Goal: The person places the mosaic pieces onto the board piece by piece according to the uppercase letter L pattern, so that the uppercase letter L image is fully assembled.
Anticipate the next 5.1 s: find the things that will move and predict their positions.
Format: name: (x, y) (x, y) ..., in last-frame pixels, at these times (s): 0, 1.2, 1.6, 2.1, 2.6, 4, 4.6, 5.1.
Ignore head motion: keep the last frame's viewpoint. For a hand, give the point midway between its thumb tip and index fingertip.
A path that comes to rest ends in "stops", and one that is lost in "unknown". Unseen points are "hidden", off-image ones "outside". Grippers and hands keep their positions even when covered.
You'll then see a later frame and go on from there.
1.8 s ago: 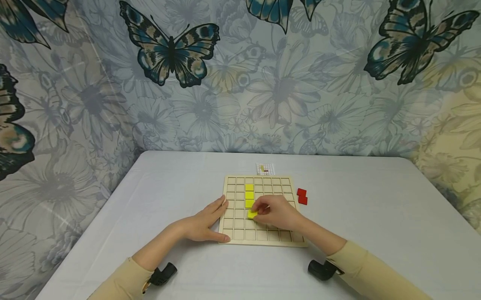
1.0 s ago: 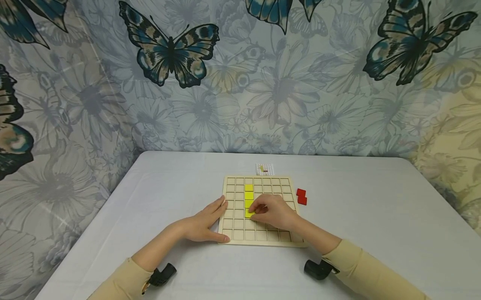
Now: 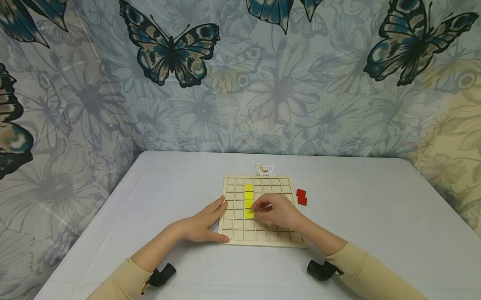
red square tile: (302, 201) (302, 201) (302, 201) (302, 200) (303, 201) (296, 199) (275, 209) (262, 212)
right hand: (259, 215) (296, 205) (308, 202) (312, 202) (312, 203) (307, 202) (285, 213) (272, 216)

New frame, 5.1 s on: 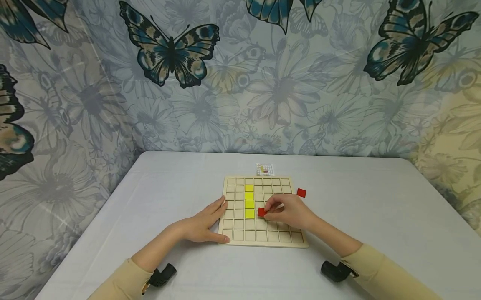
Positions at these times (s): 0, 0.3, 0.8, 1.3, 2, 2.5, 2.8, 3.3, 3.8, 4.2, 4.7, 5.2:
right hand: (272, 216) (269, 217) (269, 217) (268, 217) (273, 211) (288, 202) (300, 197) (312, 194) (310, 193) (311, 194) (311, 193) (304, 197)

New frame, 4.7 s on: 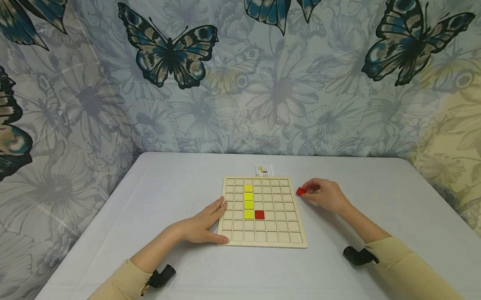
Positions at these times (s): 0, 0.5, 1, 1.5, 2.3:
red square tile: (301, 192) (295, 195) (281, 206) (275, 211) (271, 215)
right hand: (310, 193) (303, 197) (289, 209) (283, 214) (278, 218)

